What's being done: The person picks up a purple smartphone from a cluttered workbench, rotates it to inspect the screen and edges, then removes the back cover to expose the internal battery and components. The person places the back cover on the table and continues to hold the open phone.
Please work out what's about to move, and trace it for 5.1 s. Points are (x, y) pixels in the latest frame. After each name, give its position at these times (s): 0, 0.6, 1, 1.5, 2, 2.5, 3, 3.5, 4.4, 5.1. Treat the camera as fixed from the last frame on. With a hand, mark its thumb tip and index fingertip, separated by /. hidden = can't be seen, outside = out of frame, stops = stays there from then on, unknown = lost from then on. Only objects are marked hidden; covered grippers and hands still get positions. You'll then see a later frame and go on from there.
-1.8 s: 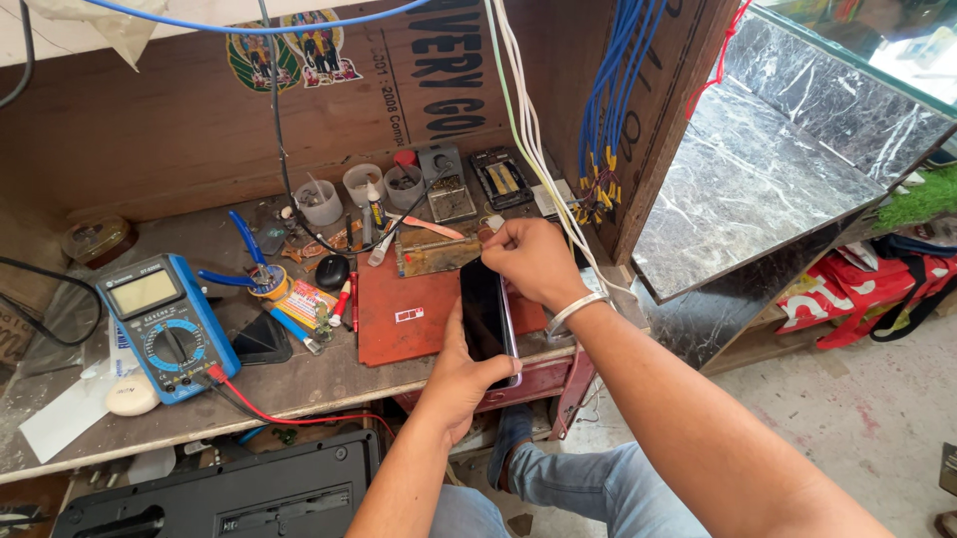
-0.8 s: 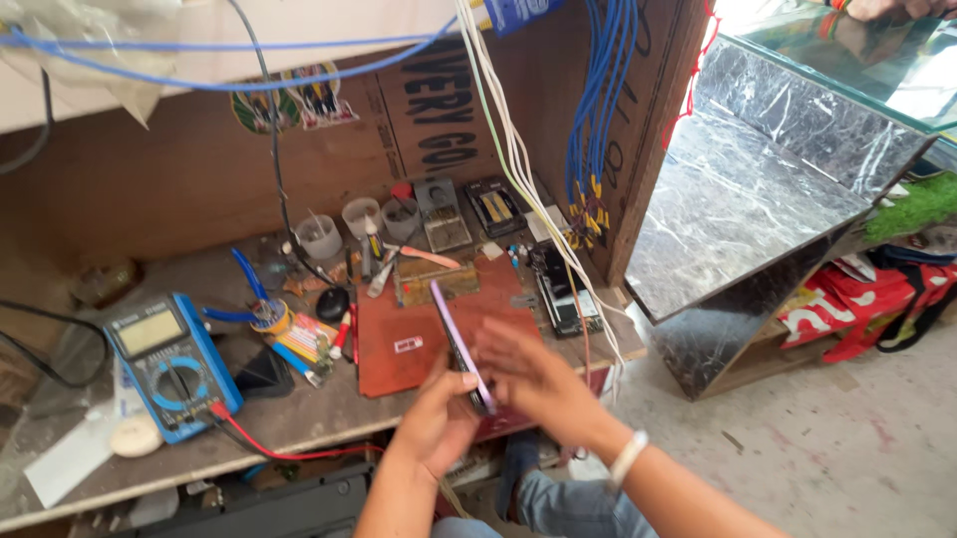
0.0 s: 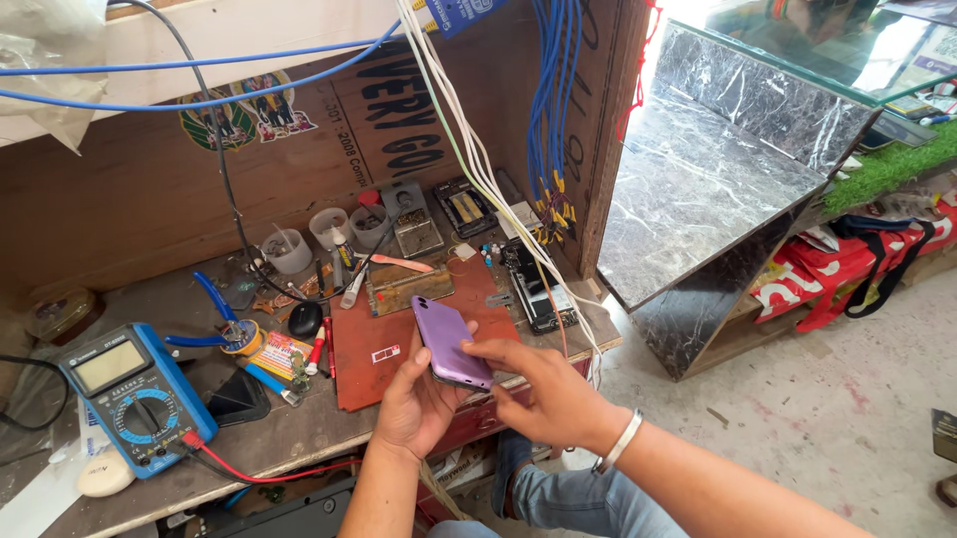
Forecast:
purple smartphone: (450, 344) (442, 341) (459, 341) (464, 341) (462, 344) (464, 344) (436, 330) (461, 349) (463, 354) (460, 360)
left hand: (424, 351)/(438, 307) (415, 347)/(440, 314) (471, 365)/(425, 302) (502, 379)/(418, 296) (500, 387)/(415, 297) (498, 399)/(421, 294) (478, 381)/(386, 292) (472, 402)/(412, 324) (439, 377)/(384, 319) (402, 336)/(401, 323)
right hand: (500, 396)/(467, 347) (487, 379)/(457, 348) (513, 396)/(481, 332) (480, 313)/(473, 257) (468, 321)/(452, 253) (454, 275)/(447, 264) (480, 300)/(461, 295) (468, 378)/(460, 352) (473, 403)/(469, 348) (475, 433)/(492, 340)

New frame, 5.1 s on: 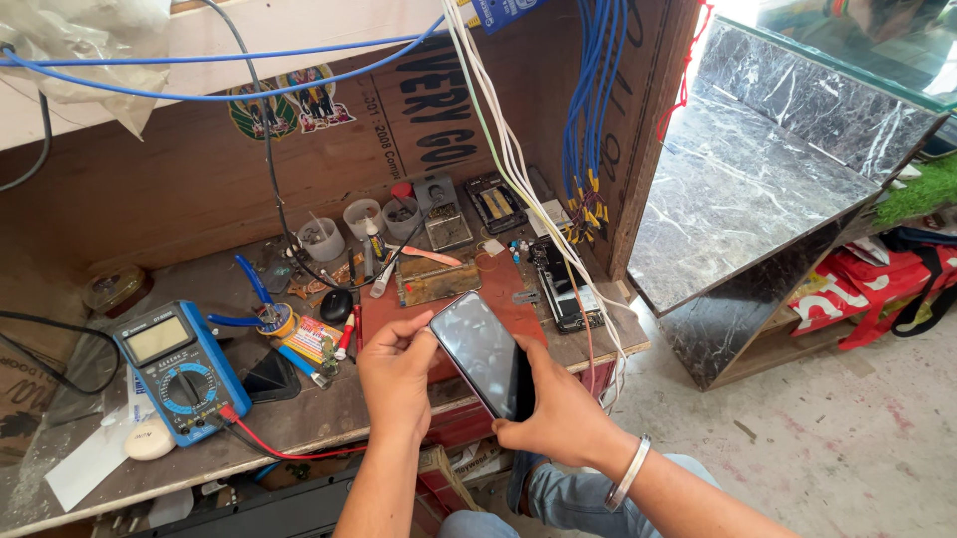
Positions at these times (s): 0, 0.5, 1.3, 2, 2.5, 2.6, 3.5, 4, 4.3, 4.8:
purple smartphone: (486, 356) (491, 361) (496, 363) (497, 363) (480, 334) (480, 344) (470, 335) (485, 337) (490, 340) (498, 343)
left hand: (430, 329)/(429, 315) (437, 338)/(421, 296) (441, 336)/(420, 308) (438, 331)/(423, 304) (507, 364)/(479, 327) (501, 360)/(484, 326) (476, 351)/(476, 325) (499, 357)/(475, 322) (511, 362)/(474, 323) (520, 362)/(482, 319)
right hand: (498, 429)/(519, 338) (509, 433)/(526, 339) (516, 435)/(527, 340) (518, 436)/(528, 338) (494, 401)/(510, 312) (489, 417)/(496, 317) (501, 374)/(485, 335) (511, 335)/(503, 295) (486, 307)/(466, 269) (488, 312)/(476, 266)

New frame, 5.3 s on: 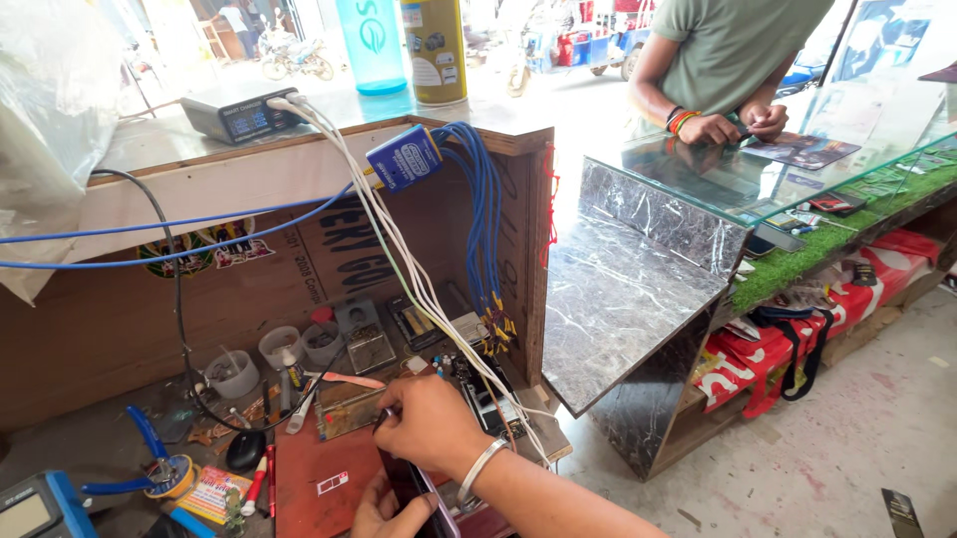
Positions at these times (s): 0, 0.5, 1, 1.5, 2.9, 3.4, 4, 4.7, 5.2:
purple smartphone: (416, 486) (416, 487) (417, 483) (398, 473) (426, 486) (422, 486) (371, 461) (337, 449) (350, 467)
left hand: (438, 478)/(403, 442) (438, 481)/(409, 454) (448, 487)/(415, 448) (430, 502)/(385, 457) (398, 464)/(430, 445) (378, 474)/(434, 454) (404, 514)/(331, 497) (393, 446)/(327, 429) (359, 463)/(314, 441)
right hand: (389, 422)/(387, 405) (391, 411)/(395, 408) (389, 410)/(391, 410) (391, 415)/(400, 403) outside/(423, 492) (444, 530)/(420, 483) (395, 467)/(390, 449) (343, 450)/(363, 450) (422, 458)/(410, 447)

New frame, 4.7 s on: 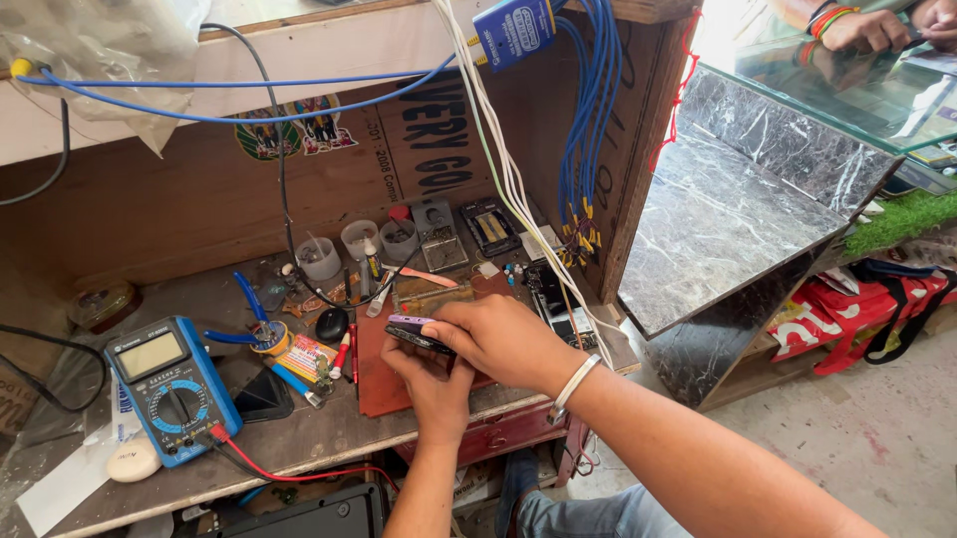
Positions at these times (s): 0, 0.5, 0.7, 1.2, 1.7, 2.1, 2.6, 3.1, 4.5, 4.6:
purple smartphone: (420, 333) (428, 352) (424, 352) (423, 350) (423, 351) (412, 357) (405, 364) (462, 411) (458, 359) (456, 358)
left hand: (470, 339)/(409, 315) (436, 350)/(396, 326) (435, 347)/(395, 326) (430, 341)/(390, 324) (415, 347)/(393, 331) (395, 352)/(395, 333) (382, 360)/(391, 336) (472, 436)/(415, 414) (477, 377)/(432, 344) (479, 376)/(432, 340)
right hand: (429, 332)/(445, 337) (496, 353)/(485, 343) (491, 362)/(484, 354) (494, 362)/(481, 350) (490, 363)/(473, 346) (484, 373)/(489, 356) (487, 376)/(496, 327) (501, 393)/(504, 341) (491, 417)/(485, 365) (494, 412)/(486, 364)

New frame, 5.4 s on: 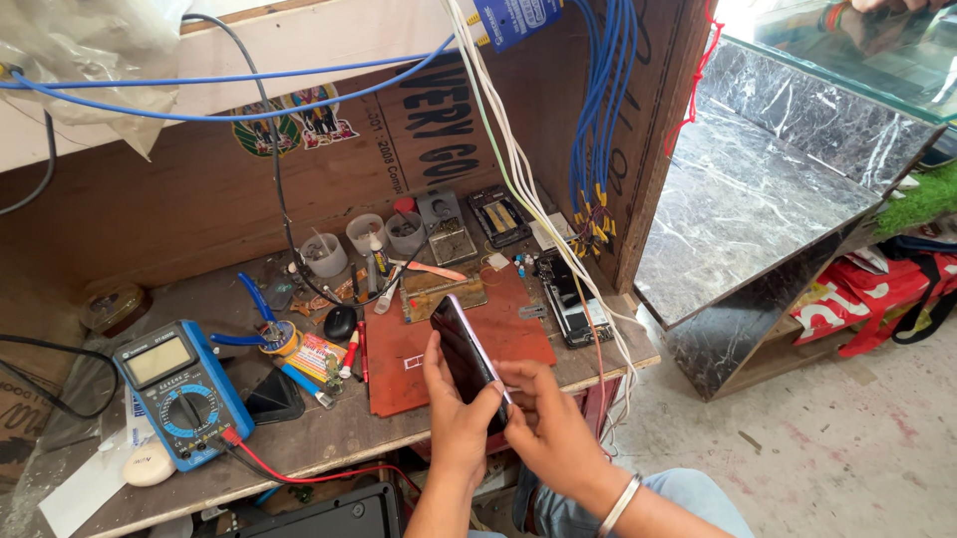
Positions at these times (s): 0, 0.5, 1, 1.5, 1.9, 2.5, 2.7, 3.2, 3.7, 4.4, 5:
purple smartphone: (470, 359) (482, 359) (483, 359) (487, 365) (489, 371) (493, 372) (488, 371) (479, 367) (489, 365) (483, 364) (479, 362)
left hand: (495, 383)/(440, 333) (512, 392)/(448, 328) (519, 393)/(445, 332) (518, 399)/(431, 332) (514, 406)/(442, 334) (517, 412)/(452, 336) (514, 409)/(452, 335) (493, 395)/(449, 330) (485, 378)/(467, 329) (468, 375)/(466, 332) (464, 373)/(464, 332)
right hand: (508, 413)/(503, 371) (497, 332)/(486, 280) (489, 333)/(473, 283) (495, 331)/(479, 294) (485, 307)/(487, 298) (474, 303)/(485, 301) (468, 292)/(476, 297) (502, 373)/(490, 318) (526, 416)/(510, 367) (521, 421)/(507, 377) (530, 395)/(511, 364)

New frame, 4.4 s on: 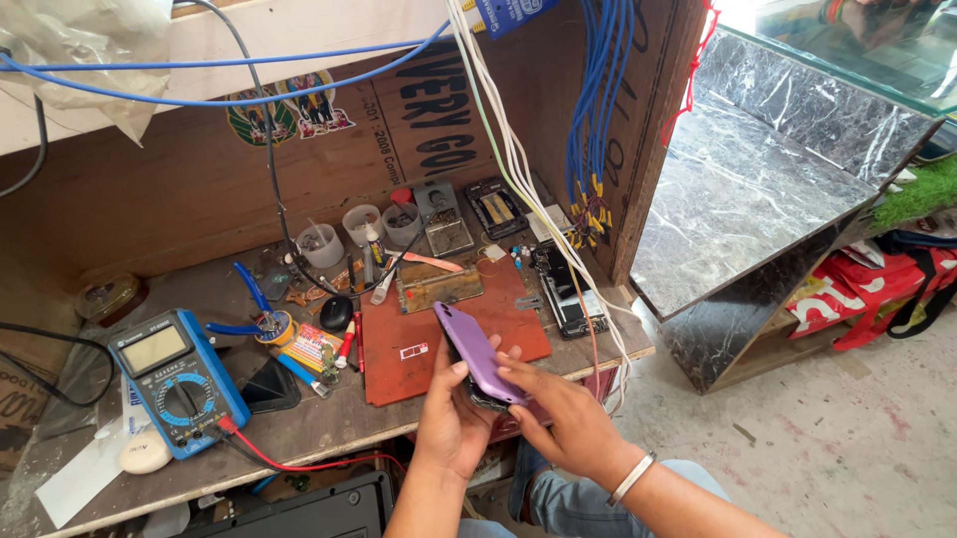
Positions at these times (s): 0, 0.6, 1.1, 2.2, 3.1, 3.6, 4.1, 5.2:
purple smartphone: (478, 354) (475, 352) (468, 339) (492, 334) (484, 339) (486, 337) (482, 342) (491, 358)
left hand: (464, 365)/(462, 323) (459, 363)/(460, 322) (438, 337)/(461, 327) (493, 373)/(441, 316) (479, 375)/(459, 328) (482, 369)/(462, 328) (439, 333)/(419, 300) (433, 344)/(396, 323)
right hand: (516, 411)/(503, 367) (525, 385)/(506, 354) (505, 358)/(492, 335) (500, 410)/(526, 315) (501, 408)/(498, 333) (507, 408)/(501, 331) (502, 415)/(515, 331) (510, 433)/(525, 341)

